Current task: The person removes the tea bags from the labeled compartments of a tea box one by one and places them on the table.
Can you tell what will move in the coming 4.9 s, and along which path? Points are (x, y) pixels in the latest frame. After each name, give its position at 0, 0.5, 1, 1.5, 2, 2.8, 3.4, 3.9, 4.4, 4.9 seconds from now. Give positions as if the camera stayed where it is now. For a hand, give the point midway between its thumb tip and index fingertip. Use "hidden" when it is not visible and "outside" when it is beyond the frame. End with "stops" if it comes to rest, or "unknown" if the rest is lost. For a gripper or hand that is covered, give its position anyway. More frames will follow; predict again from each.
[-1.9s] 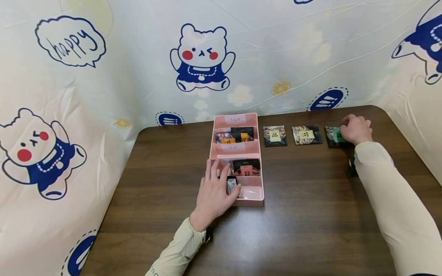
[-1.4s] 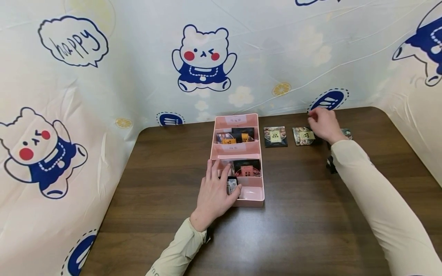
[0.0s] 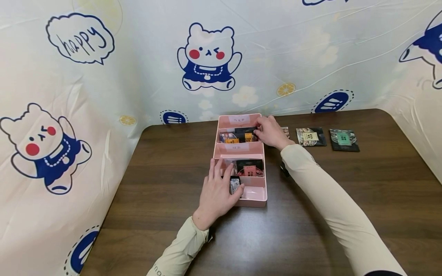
tea bag with yellow-orange label: (248, 136) (248, 135) (247, 131) (249, 128) (252, 119) (277, 120) (281, 139) (281, 156) (280, 162) (280, 165)
right hand: (247, 128) (248, 126) (249, 123) (251, 120) (256, 112) (283, 109) (285, 127) (283, 144) (282, 151) (283, 152)

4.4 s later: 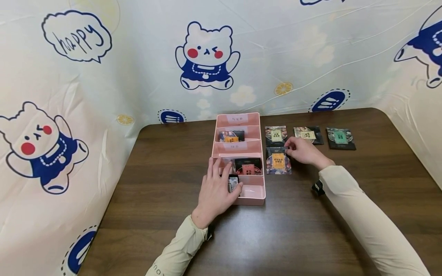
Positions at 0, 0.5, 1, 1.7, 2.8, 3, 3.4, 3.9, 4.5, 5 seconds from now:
tea bag with yellow-orange label: (278, 160) (278, 162) (277, 163) (267, 165) stops
right hand: (280, 150) (281, 151) (280, 152) (269, 135) (235, 134) (234, 135) stops

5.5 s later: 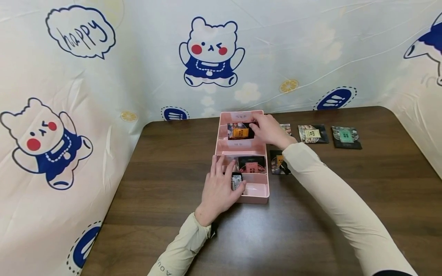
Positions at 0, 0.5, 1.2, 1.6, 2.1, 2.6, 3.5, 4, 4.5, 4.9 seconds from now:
tea bag with orange label: (240, 131) (247, 126) (263, 126) (271, 128) (284, 132) (298, 137) (316, 152) (319, 158) (321, 161) (320, 162)
right hand: (243, 124) (250, 117) (266, 115) (274, 118) (287, 122) (301, 125) (316, 140) (320, 147) (323, 151) (322, 152)

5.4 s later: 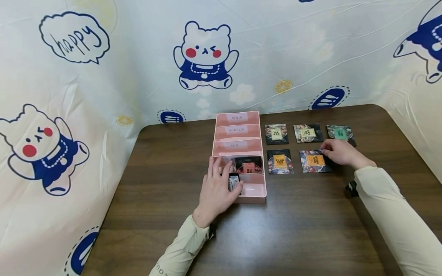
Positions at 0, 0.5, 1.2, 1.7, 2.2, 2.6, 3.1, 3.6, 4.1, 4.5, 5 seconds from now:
right hand: (317, 150) (316, 150) (319, 149) (312, 145) (282, 143) (245, 154) (229, 161) (230, 161) (231, 163) (241, 163) (249, 164)

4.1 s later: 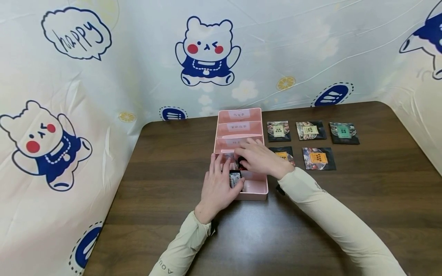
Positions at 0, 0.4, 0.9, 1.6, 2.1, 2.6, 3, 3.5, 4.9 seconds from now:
tea bag with red label: (243, 164) (248, 165) (250, 165) (250, 164) (251, 164) (251, 162) (251, 158) (253, 153) (307, 151)
right hand: (232, 161) (243, 161) (251, 162) (249, 160) (250, 159) (249, 154) (249, 148) (252, 141) (306, 138)

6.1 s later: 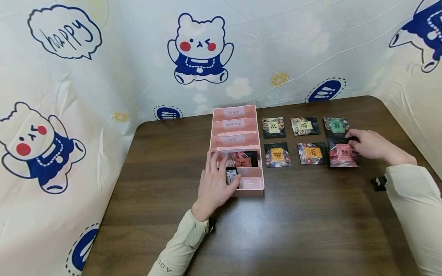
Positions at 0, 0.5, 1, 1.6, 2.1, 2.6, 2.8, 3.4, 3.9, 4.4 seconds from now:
right hand: (343, 140) (349, 142) (347, 142) (347, 142) (346, 142) (347, 142) (347, 142) (332, 135) (268, 140) (230, 156)

